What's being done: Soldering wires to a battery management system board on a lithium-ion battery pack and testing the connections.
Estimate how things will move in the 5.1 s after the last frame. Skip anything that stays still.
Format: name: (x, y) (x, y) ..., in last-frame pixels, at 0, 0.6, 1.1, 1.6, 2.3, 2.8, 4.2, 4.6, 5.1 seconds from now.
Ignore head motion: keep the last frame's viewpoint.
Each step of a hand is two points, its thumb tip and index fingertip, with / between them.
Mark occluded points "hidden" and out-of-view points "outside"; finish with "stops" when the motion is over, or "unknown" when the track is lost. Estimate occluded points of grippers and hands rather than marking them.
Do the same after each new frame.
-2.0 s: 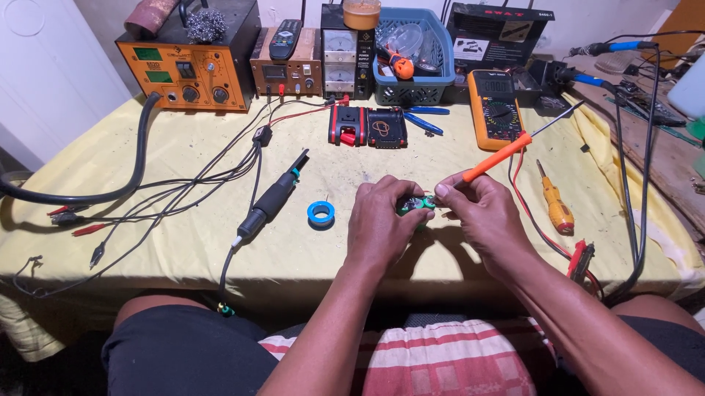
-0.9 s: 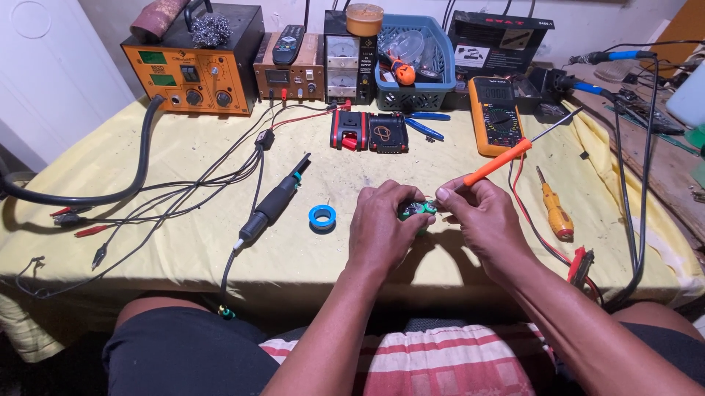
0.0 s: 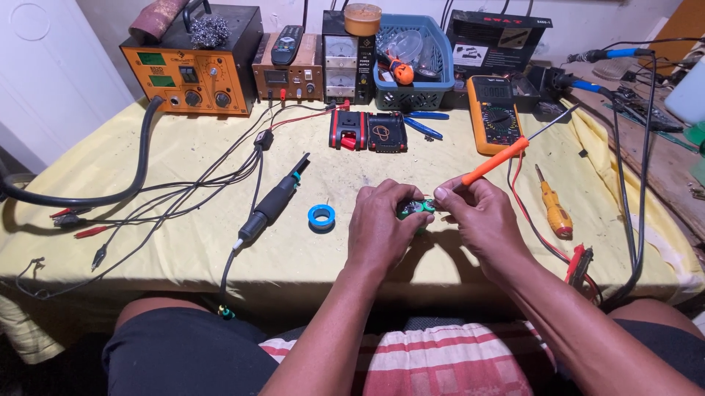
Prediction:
orange double-ended pry tool: (496, 161) (528, 190) (490, 181) (487, 183) (535, 206) (508, 180) (505, 175) stops
right hand: (435, 190)/(439, 191) (465, 199)/(463, 204) (463, 213)/(460, 230) (463, 217)/(460, 232) (458, 209)/(466, 212) (438, 193)/(446, 196) (433, 195)/(442, 196) stops

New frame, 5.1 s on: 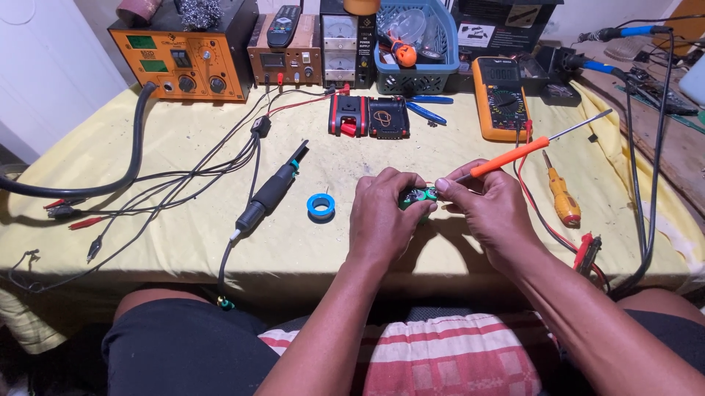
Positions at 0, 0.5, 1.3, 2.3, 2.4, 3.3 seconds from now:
orange double-ended pry tool: (510, 156) (509, 156) (511, 158) (511, 154) (525, 157) (455, 192)
left hand: (431, 210)/(424, 189) (432, 210)/(423, 189) (431, 211)/(424, 190) (432, 210)/(425, 190) (433, 210)/(425, 189) (421, 206)/(397, 166)
right hand: (435, 183)/(445, 183) (435, 185)/(444, 184) (435, 185)/(443, 184) (438, 180)/(446, 182) (449, 179)/(455, 183) (456, 228)/(480, 233)

